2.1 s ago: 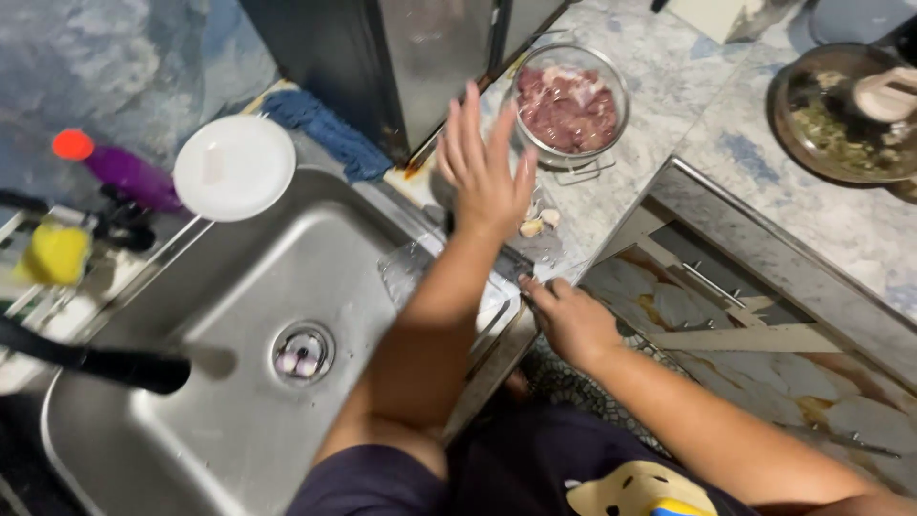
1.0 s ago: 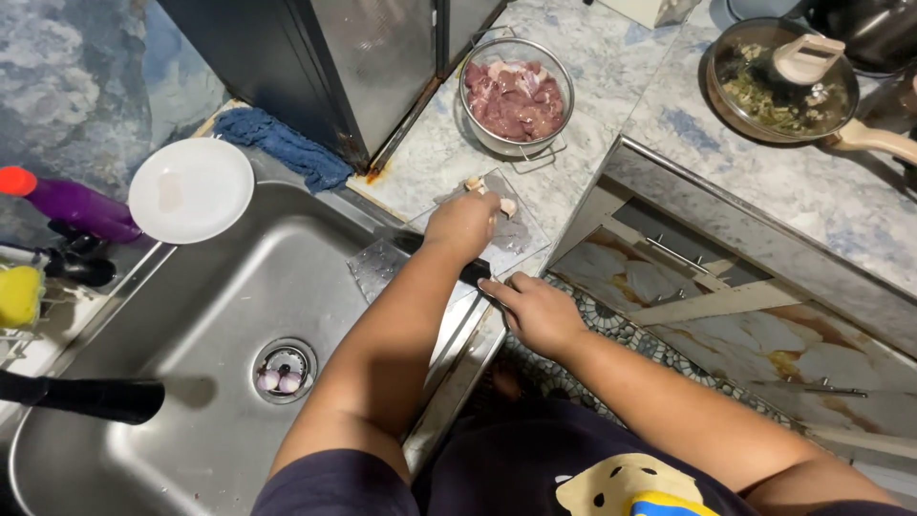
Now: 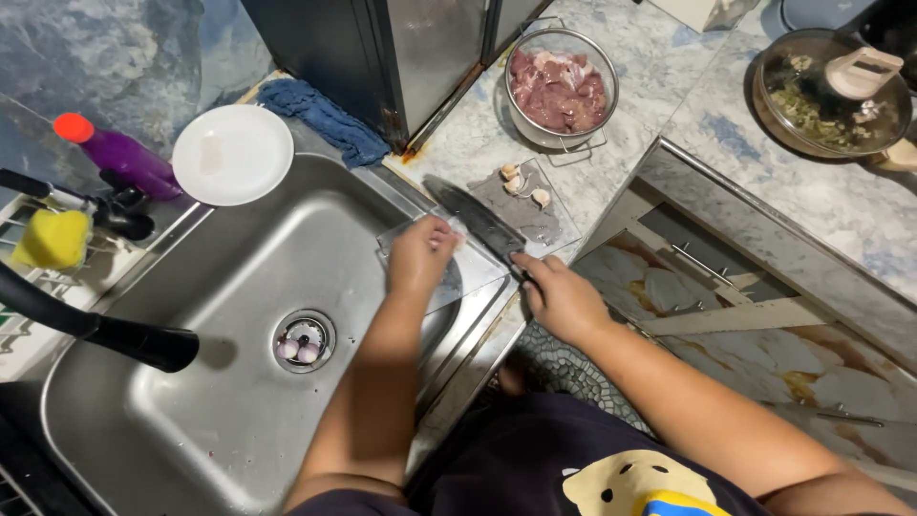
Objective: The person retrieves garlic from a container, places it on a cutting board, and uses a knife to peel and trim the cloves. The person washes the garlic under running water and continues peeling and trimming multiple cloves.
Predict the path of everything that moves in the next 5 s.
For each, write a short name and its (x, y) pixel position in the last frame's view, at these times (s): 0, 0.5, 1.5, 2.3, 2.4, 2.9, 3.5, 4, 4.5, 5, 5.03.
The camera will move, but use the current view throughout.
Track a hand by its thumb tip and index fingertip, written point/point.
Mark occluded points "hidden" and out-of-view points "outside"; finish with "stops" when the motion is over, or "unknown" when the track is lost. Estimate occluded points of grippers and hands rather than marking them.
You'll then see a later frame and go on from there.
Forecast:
green-handled kitchen knife: (500, 244) (471, 253) (483, 243) (515, 226) (528, 214) (557, 208) (462, 241) (471, 247) (476, 267) (469, 233) (470, 234)
pale garlic clove: (438, 238) (444, 238) (458, 239) (458, 239) (473, 238) hidden hidden hidden hidden hidden hidden
white garlic clove: (540, 196) (540, 196) (540, 196) (540, 196) (540, 196) (512, 191) (377, 211) (444, 246) stops
left hand: (455, 237)/(449, 231) (412, 158)/(400, 129) (410, 198)/(397, 178) (451, 233)/(458, 221) (462, 219)/(468, 205) (495, 202)/(496, 183) (389, 222)/(378, 210) (444, 248)/(429, 225) (480, 189)/(482, 162) (295, 210)/(275, 186) (292, 212)/(270, 190)
right hand: (528, 288)/(515, 256) (502, 299)/(480, 268) (520, 271)/(500, 253) (540, 270)/(529, 243) (548, 264)/(540, 235) (571, 254)/(564, 224) (489, 288)/(477, 258) (498, 287)/(488, 259) (493, 301)/(481, 276) (502, 272)/(484, 245) (501, 274)/(485, 247)

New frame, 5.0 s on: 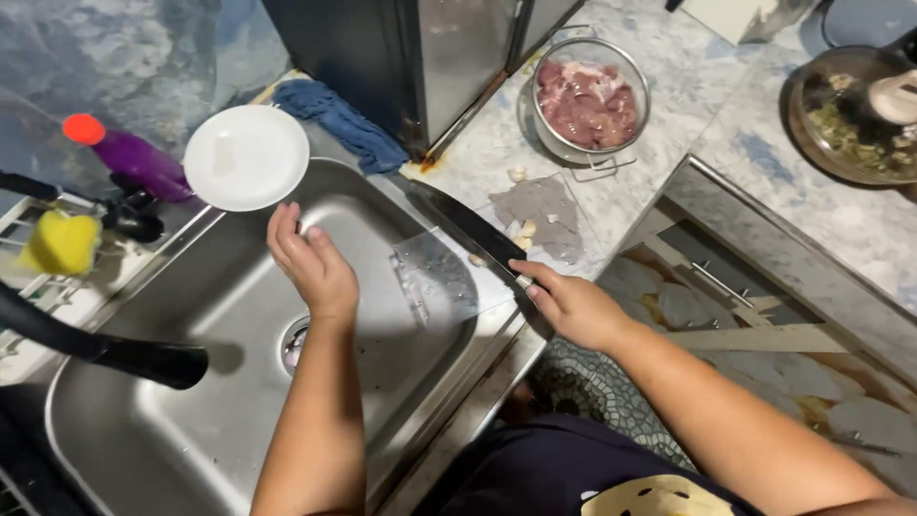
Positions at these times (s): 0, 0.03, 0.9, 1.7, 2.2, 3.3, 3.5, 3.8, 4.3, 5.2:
green-handled kitchen knife: (499, 251) (499, 251) (502, 256) (516, 269) (505, 257) (499, 257) (505, 262) (507, 250) (505, 251) (500, 257)
white garlic clove: hidden hidden hidden (410, 246) (457, 240) hidden hidden hidden hidden hidden
pale garlic clove: (517, 173) (517, 173) (517, 173) (517, 173) (517, 173) hidden hidden (511, 150) (484, 255) hidden
left hand: (322, 223)/(303, 199) (319, 225)/(298, 202) (334, 217)/(324, 194) (407, 264)/(398, 247) (478, 239)/(464, 228) (512, 146)/(522, 120) (505, 168)/(528, 150) (512, 173)/(507, 156) (479, 255)/(474, 251) (473, 253)/(457, 250)
right hand: (531, 293)/(514, 264) (530, 294)/(514, 265) (535, 302)/(516, 269) (544, 314)/(533, 281) (529, 302)/(517, 271) (529, 300)/(512, 270) (529, 305)/(512, 277) (537, 295)/(521, 267) (529, 291)/(518, 261) (526, 306)/(512, 274)

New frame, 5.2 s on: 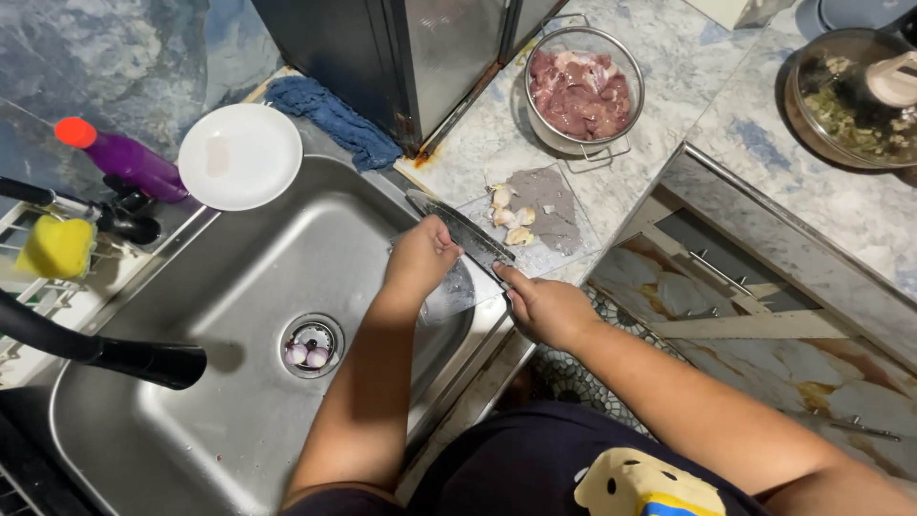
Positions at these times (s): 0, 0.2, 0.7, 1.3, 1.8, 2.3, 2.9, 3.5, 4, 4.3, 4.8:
green-handled kitchen knife: (486, 251) (481, 252) (476, 248) (502, 244) (489, 251) (483, 248) (486, 249) (514, 254) (546, 182) (543, 168) (515, 144)
pale garlic clove: hidden hidden hidden (458, 255) (460, 261) (463, 264) (463, 264) (463, 264) (482, 262) (477, 266) (471, 270)
small yellowish garlic clove: hidden hidden hidden hidden hidden hidden hidden (482, 257) (490, 229) (495, 213) (489, 214)
left hand: (459, 248)/(443, 245) (455, 181)/(442, 161) (480, 114)/(471, 61) (472, 258)/(466, 249) (470, 267)/(458, 251) (453, 213)/(437, 195) (473, 117)/(440, 74) (453, 174)/(439, 142) (497, 269)/(484, 236) (495, 225)/(490, 195) (489, 225)/(485, 208)
right hand: (512, 300)/(498, 268) (511, 302)/(494, 269) (510, 299)/(487, 268) (531, 282)/(515, 255) (516, 296)/(504, 265) (510, 301)/(496, 269) (510, 299)/(495, 265) (548, 275)/(527, 251) (570, 225)/(564, 191) (557, 205)/(554, 183) (512, 214)/(510, 190)

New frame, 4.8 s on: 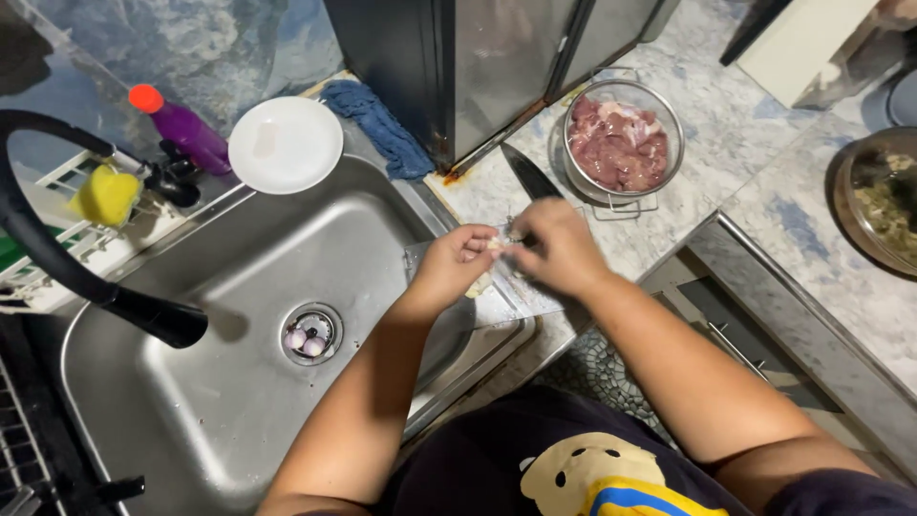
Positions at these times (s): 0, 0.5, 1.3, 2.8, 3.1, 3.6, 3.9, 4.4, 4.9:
green-handled kitchen knife: (536, 183) (554, 210) (476, 243) (473, 260) (460, 263) (434, 264) (423, 258) (427, 260) (414, 258)
small yellowish garlic clove: (497, 244) (476, 245) (465, 261) (453, 264) (444, 261) (423, 259) (415, 259) (409, 262) (404, 265)
left hand: (496, 254)/(497, 237) (479, 254)/(476, 239) (461, 266)/(461, 253) (450, 269)/(453, 251) (443, 269)/(445, 250) (427, 269)/(424, 250) (420, 265)/(415, 246) (412, 272)/(408, 254) (397, 264)/(401, 255)
right hand: (518, 249)/(522, 225) (567, 241)/(570, 208) (490, 271)/(484, 250) (491, 255)/(471, 274) (470, 267)/(450, 261) (452, 273)/(436, 253) (441, 274)/(426, 253) (437, 276)/(434, 237) (429, 282)/(416, 256)

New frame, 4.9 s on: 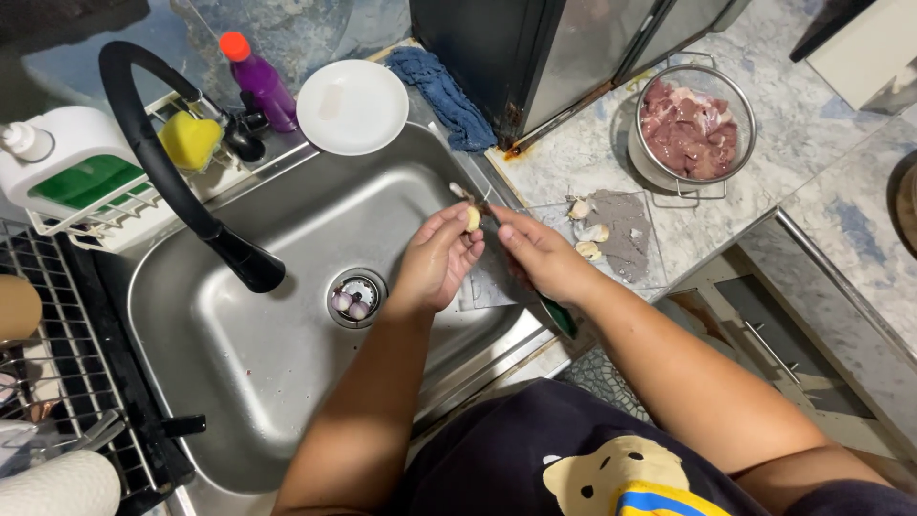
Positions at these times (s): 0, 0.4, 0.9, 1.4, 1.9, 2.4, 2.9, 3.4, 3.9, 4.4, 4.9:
green-handled kitchen knife: (489, 209) (493, 216) (494, 214) (490, 216) (424, 239) (423, 236) (444, 208) (464, 268) (560, 235) (637, 246) (587, 224)
pale garlic clove: (541, 254) (541, 254) (541, 254) (541, 254) (541, 254) (541, 254) (541, 254) (541, 254) (567, 251) (594, 248) (561, 253)
small yellowish garlic clove: (471, 218) (474, 220) (473, 216) (443, 218) (421, 223) (421, 223) (421, 222) (392, 224) (564, 227) stops
left hand: (462, 217)/(465, 208) (463, 219)/(464, 213) (472, 227)/(472, 207) (432, 213)/(438, 205) (406, 213)/(423, 214) (404, 212)/(419, 210) (406, 216)/(421, 208) (359, 226)/(367, 219) (470, 242)/(462, 229) (557, 231)/(558, 213) (533, 270)/(535, 251)
right hand: (500, 235)/(484, 209) (501, 234)/(481, 214) (505, 219)/(487, 225) (491, 224)/(481, 203) (445, 254)/(440, 195) (441, 262)/(427, 216) (452, 245)/(441, 203) (471, 260)/(463, 253) (559, 253)/(550, 221) (633, 247)/(609, 239) (583, 244)/(555, 225)

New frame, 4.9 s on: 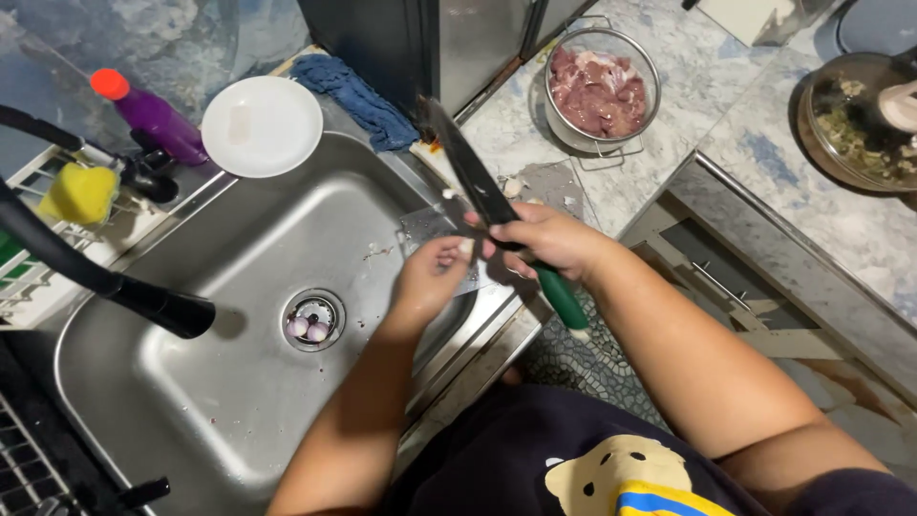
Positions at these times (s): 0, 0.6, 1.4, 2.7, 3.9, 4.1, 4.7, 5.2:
green-handled kitchen knife: (499, 212) (401, 231) (386, 253) (381, 256) (407, 255) (405, 251) (384, 299) (379, 290)
pale garlic clove: (466, 248) (392, 265) (366, 261) (361, 261) (358, 268) (365, 273) (357, 276) (352, 272)
left hand: (465, 265)/(465, 246) (382, 259)/(382, 248) (371, 269)/(370, 243) (368, 260)/(369, 250) (366, 266)/(364, 252) (360, 269)/(362, 250) (340, 265)/(360, 242) (317, 269)/(366, 239)
right hand: (497, 232)/(471, 219) (407, 234)/(392, 220) (401, 258)/(382, 248) (397, 268)/(377, 249) (408, 245)/(400, 264) (406, 245)/(400, 258) (390, 317)/(366, 262) (389, 310)/(367, 271)

